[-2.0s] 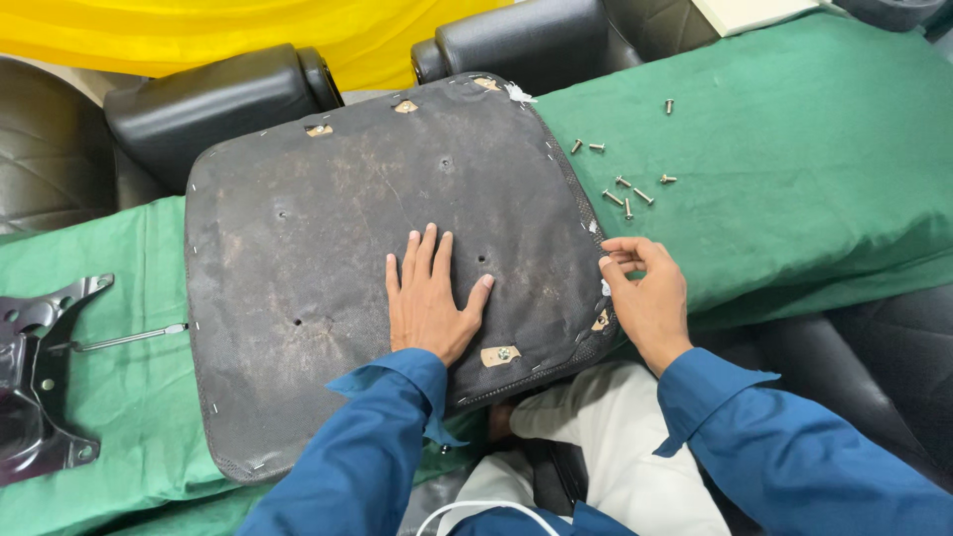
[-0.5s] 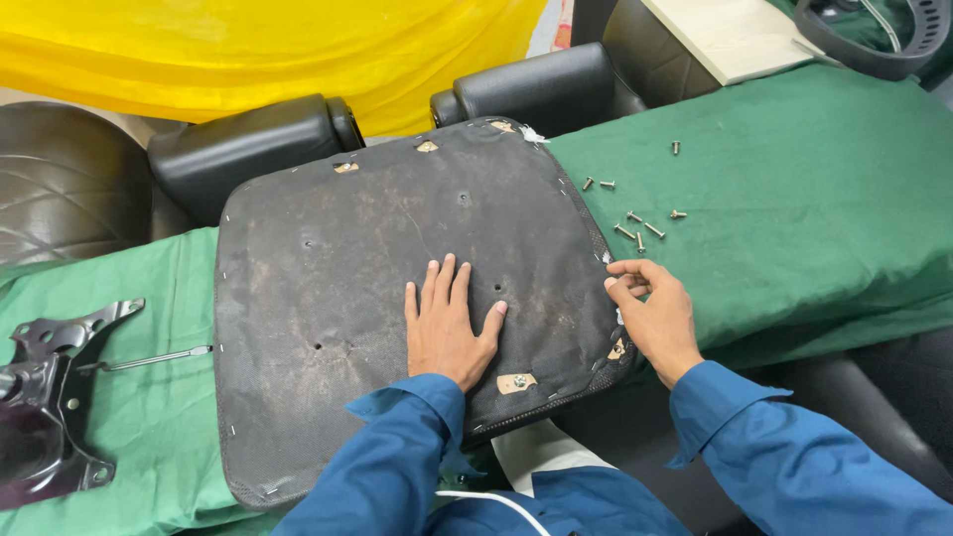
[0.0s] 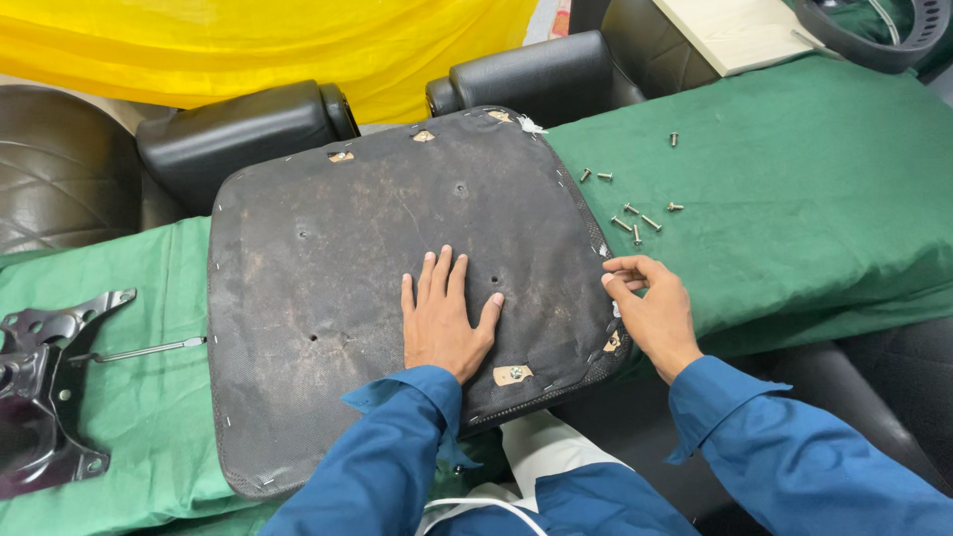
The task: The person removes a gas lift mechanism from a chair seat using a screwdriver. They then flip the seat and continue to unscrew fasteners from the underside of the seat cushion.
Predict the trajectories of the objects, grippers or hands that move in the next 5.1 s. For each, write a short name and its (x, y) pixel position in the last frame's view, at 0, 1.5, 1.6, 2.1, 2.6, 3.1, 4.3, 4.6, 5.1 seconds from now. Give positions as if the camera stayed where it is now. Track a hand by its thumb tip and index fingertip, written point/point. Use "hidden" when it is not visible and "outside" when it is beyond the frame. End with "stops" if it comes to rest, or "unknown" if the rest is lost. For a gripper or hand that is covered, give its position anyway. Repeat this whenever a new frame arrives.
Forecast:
black-handled screwdriver: hidden hidden hidden hidden hidden hidden (631, 263) (636, 254) (624, 281)
left hand: (496, 299)/(459, 256) (610, 403)/(588, 418) (616, 405)/(597, 419) (628, 337)/(606, 352) (659, 321)/(637, 335) (585, 340)/(579, 336) (583, 286)/(538, 247) (578, 284)/(542, 254) (572, 312)/(532, 310)
right hand: (607, 280)/(608, 269) (621, 282)/(619, 270) (627, 282)/(625, 271) (682, 290)/(680, 282) (755, 309)/(752, 298) (672, 308)/(665, 298) (644, 279)/(661, 269) (646, 276)/(654, 270) (623, 284)/(623, 289)

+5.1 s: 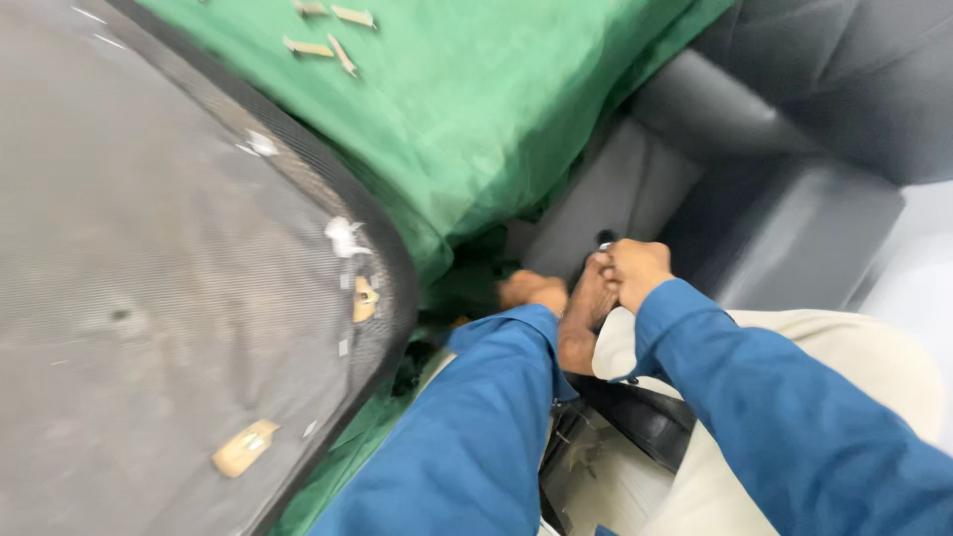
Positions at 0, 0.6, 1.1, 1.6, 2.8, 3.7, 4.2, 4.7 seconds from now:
black-handled screwdriver: (606, 243) (632, 164) (483, 225) (513, 228) (522, 268) (501, 299) (470, 313) (465, 314)
silver screw: (253, 442) (253, 442) (253, 442) (253, 442) (253, 442) (253, 442) (486, 323) (484, 323)
left hand: (552, 277)/(512, 276) (597, 278)/(615, 264) (474, 186)/(488, 199) (518, 228)/(511, 220) (476, 349)/(444, 264) stops
right hand: (605, 246)/(605, 250) (635, 195)/(659, 196) (506, 250)/(523, 243) (514, 196)/(541, 141) (530, 231)/(556, 180) (503, 265)/(524, 215) (476, 268)/(459, 221) (479, 266)/(464, 239)

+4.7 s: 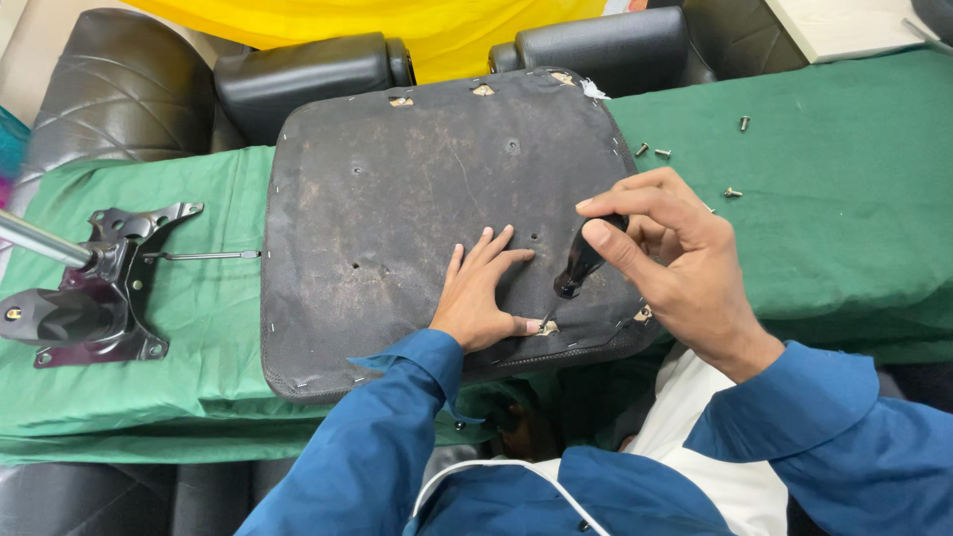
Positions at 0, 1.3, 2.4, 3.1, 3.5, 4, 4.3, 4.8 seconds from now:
silver screw: (542, 326) (546, 326) (556, 324) (562, 332) (561, 330) (558, 336) (554, 346) (545, 344)
left hand: (539, 334)/(531, 255) (540, 341)/(527, 257) (546, 337)/(524, 255) (551, 337)/(526, 257) (552, 336)/(529, 255) (549, 334)/(531, 260) (547, 335)/(537, 266) (544, 336)/(545, 309)
right hand: (596, 234)/(587, 208) (589, 262)/(579, 219) (606, 252)/(590, 215) (597, 294)/(593, 240) (580, 272)/(591, 217) (594, 251)/(597, 217) (626, 242)/(604, 211) (612, 252)/(609, 209)

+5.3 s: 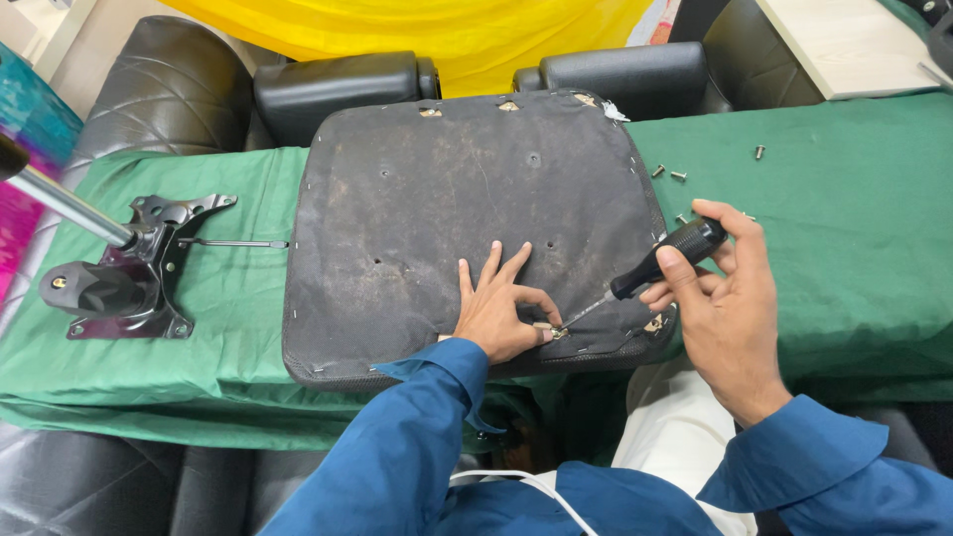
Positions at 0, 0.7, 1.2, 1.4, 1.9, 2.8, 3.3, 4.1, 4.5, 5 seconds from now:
black-handled screwdriver: (633, 281) (649, 243) (575, 255) (566, 254) (566, 254) (566, 254) (566, 254) (567, 257) (596, 230) (564, 256)
silver screw: (557, 332) (564, 335) (565, 337) (563, 336) (586, 284) (703, 233) (713, 248) (707, 238) stops
left hand: (551, 340)/(556, 322) (564, 345)/(552, 335) (565, 346)/(552, 336) (563, 340)/(551, 334) (577, 279)/(572, 276) (578, 304)/(561, 234) (579, 308)/(560, 237) (571, 308)/(554, 229) (460, 292)/(424, 237) (449, 328)/(429, 247)
right hand: (665, 257)/(695, 204) (690, 239)/(728, 229) (604, 304)/(605, 287) (611, 306)/(605, 287) (586, 312)/(590, 282) (706, 244)/(714, 237) (717, 255)/(720, 245) (584, 303)/(591, 262) (652, 200)/(658, 189) (573, 233)/(590, 180)

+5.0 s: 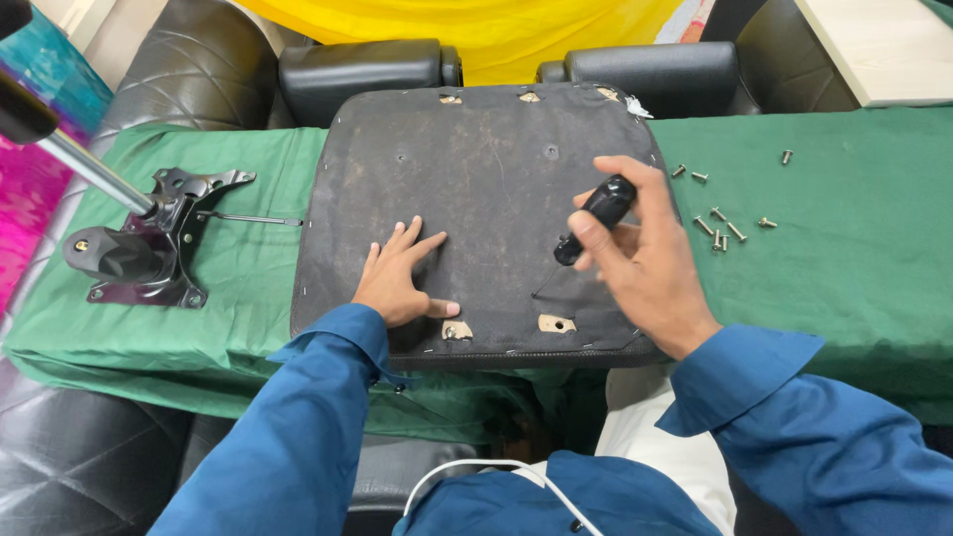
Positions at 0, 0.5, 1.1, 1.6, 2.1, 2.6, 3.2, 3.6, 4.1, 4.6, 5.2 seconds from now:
black-handled screwdriver: (575, 244) (493, 282) (461, 290) (454, 287) (461, 287) (468, 280) (470, 278) (472, 280) (468, 275) stops
left hand: (457, 315)/(441, 234) (445, 335)/(444, 236) (443, 331)/(444, 233) stops
right hand: (585, 221)/(606, 169) (499, 269)/(514, 209) (454, 300)/(446, 244) (455, 287)/(431, 239) (464, 271)/(445, 228) (477, 247)/(459, 216) (481, 245)/(466, 220) (482, 247)/(470, 225) (492, 236)/(467, 208) (481, 236)/(459, 213) (475, 233)/(461, 215)

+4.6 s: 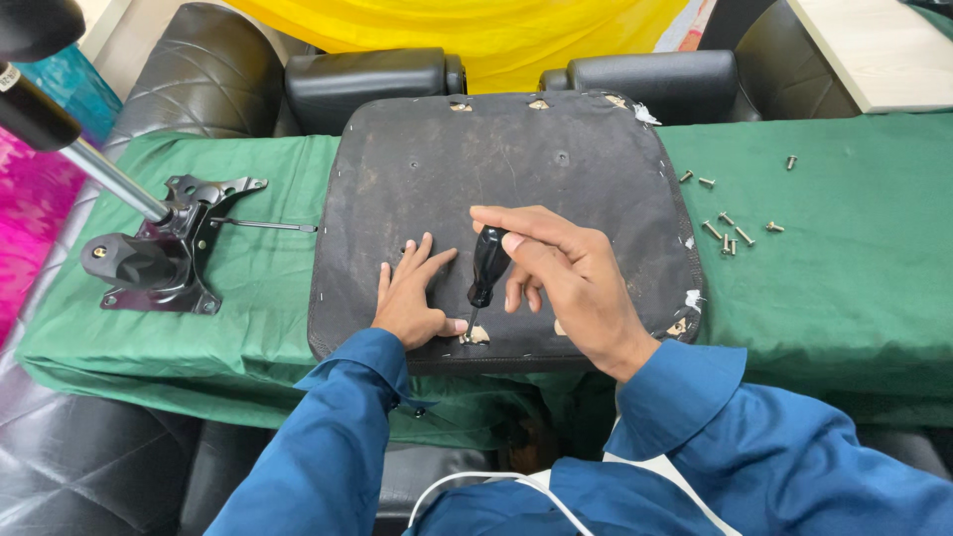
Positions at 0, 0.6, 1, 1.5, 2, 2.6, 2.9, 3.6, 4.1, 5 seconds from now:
right hand: (502, 244)/(478, 221) (494, 241)/(480, 223) (515, 231)/(482, 216) (505, 226)/(479, 210) (502, 226)/(484, 204) (500, 234)/(478, 213) (482, 242)/(476, 219) (502, 234)/(482, 210) (499, 244)/(473, 217) (481, 242)/(470, 222)

